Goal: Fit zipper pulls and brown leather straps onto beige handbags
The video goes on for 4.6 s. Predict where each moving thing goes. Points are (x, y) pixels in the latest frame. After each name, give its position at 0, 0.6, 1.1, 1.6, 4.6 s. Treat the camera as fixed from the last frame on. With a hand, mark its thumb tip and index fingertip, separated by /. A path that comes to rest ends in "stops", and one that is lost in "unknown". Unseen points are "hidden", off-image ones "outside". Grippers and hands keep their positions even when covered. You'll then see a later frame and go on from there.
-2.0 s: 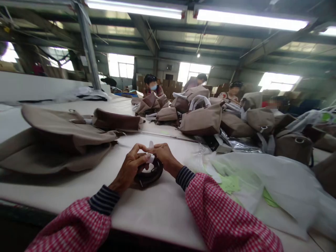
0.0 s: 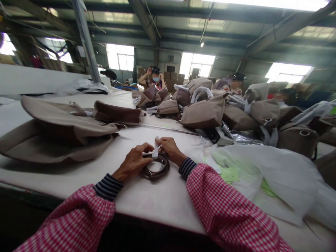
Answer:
coiled brown leather strap: (156, 166) (155, 166) (159, 159) (162, 155) (161, 145)
beige handbag with white-wrapped handles: (66, 120) (66, 120) (55, 118) (65, 112) hidden
left hand: (153, 158)/(153, 151) (140, 140)/(140, 144) (110, 137)/(116, 132) (85, 106)/(80, 109) unknown
right hand: (154, 139)/(157, 145) (155, 143)/(158, 145) (164, 150)/(155, 150) (167, 148)/(157, 147) (162, 148)/(161, 145)

